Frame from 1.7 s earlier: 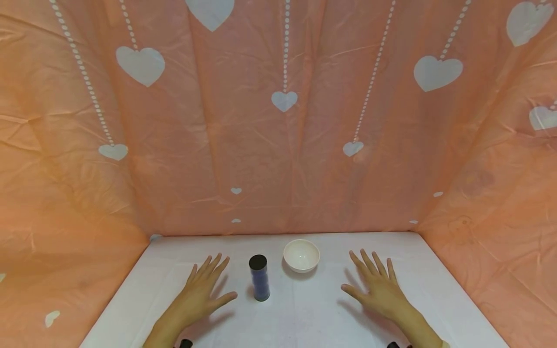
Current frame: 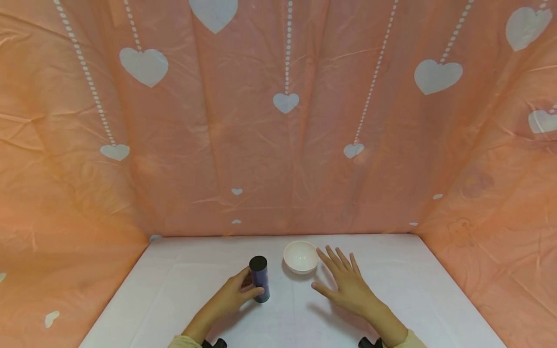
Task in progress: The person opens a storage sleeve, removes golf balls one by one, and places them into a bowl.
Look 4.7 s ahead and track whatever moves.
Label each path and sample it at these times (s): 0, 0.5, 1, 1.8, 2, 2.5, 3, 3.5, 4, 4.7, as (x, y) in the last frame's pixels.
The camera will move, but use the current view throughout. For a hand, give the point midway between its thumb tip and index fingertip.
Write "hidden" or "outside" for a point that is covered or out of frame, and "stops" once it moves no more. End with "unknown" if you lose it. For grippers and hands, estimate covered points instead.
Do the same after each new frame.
clear plastic storage sleeve: (260, 281) (263, 283) (268, 278) (273, 278) (274, 277) (273, 278) (275, 281) (278, 282) (275, 283) (279, 288)
black round cap: (258, 263) (264, 265) (276, 260) (291, 268) (294, 270) (295, 271) (299, 275) (301, 274) (298, 277) (303, 283)
purple golf ball: (259, 275) (264, 276) (271, 271) (283, 273) (285, 274) (287, 274) (290, 277) (292, 277) (289, 280) (293, 287)
purple golf ball: (260, 283) (263, 284) (266, 280) (270, 280) (270, 279) (270, 280) (273, 283) (275, 284) (272, 285) (276, 290)
purple golf ball: (262, 295) (262, 297) (261, 285) (257, 284) (256, 284) (256, 284) (258, 286) (261, 287) (257, 288) (261, 293)
left hand: (259, 278) (263, 282) (269, 278) (275, 281) (275, 281) (275, 280) (277, 284) (279, 285) (276, 286) (280, 292)
right hand: (312, 267) (306, 264) (299, 260) (293, 269) (293, 270) (295, 271) (296, 273) (299, 275) (295, 278) (298, 284)

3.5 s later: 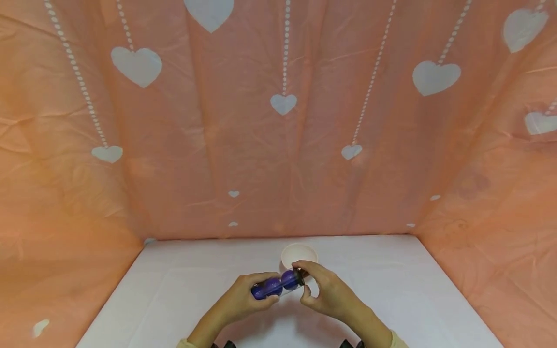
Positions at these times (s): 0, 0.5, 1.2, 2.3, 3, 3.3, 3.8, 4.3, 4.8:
black round cap: (299, 277) (296, 280) (301, 286) stops
right hand: (297, 278) (293, 281) (296, 288) (297, 290) (296, 287) (298, 290) stops

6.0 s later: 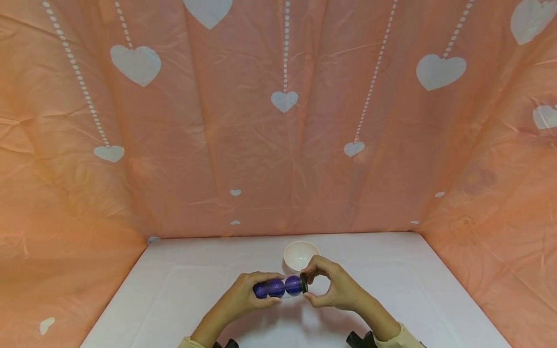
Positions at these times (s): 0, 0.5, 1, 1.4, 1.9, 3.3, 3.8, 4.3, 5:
black round cap: (304, 283) (305, 284) (305, 285) (303, 285) (303, 285) (306, 285) (308, 285) (311, 290) (311, 305)
right hand: (302, 287) (302, 289) (302, 289) (301, 289) (301, 289) (303, 288) (304, 286) (307, 290) (307, 305)

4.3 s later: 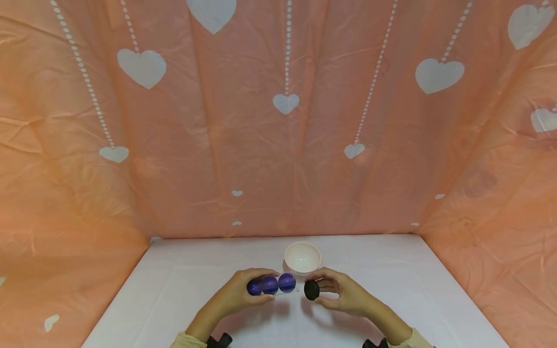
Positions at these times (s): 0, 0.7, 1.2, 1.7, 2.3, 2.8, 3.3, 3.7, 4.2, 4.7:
black round cap: (312, 290) (312, 305) (317, 308) stops
right hand: (308, 290) (308, 306) (315, 311) (316, 308) (304, 282) (297, 280) stops

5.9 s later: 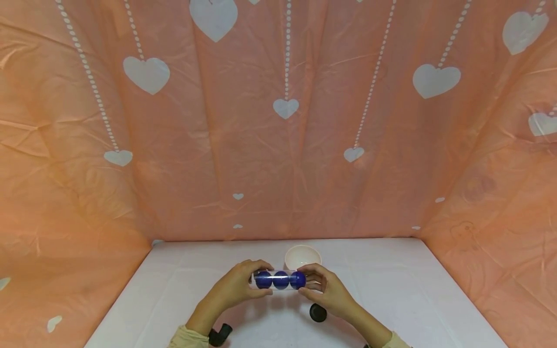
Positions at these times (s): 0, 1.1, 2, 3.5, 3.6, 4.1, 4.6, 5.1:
purple golf ball: (298, 280) (306, 269) (310, 263) (299, 264) stops
right hand: (295, 282) (304, 271) (307, 265) (302, 273) (300, 275) (295, 280) stops

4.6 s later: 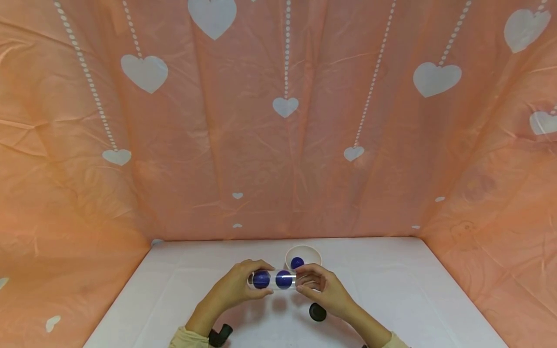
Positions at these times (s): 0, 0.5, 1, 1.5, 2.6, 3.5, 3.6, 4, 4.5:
purple golf ball: (284, 279) (288, 279) (295, 279) (299, 279) (302, 275) (313, 263) stops
purple golf ball: (261, 279) (269, 279) (278, 279) stops
right hand: (294, 280) (293, 281) (293, 280) (294, 280) (297, 277) (308, 264) stops

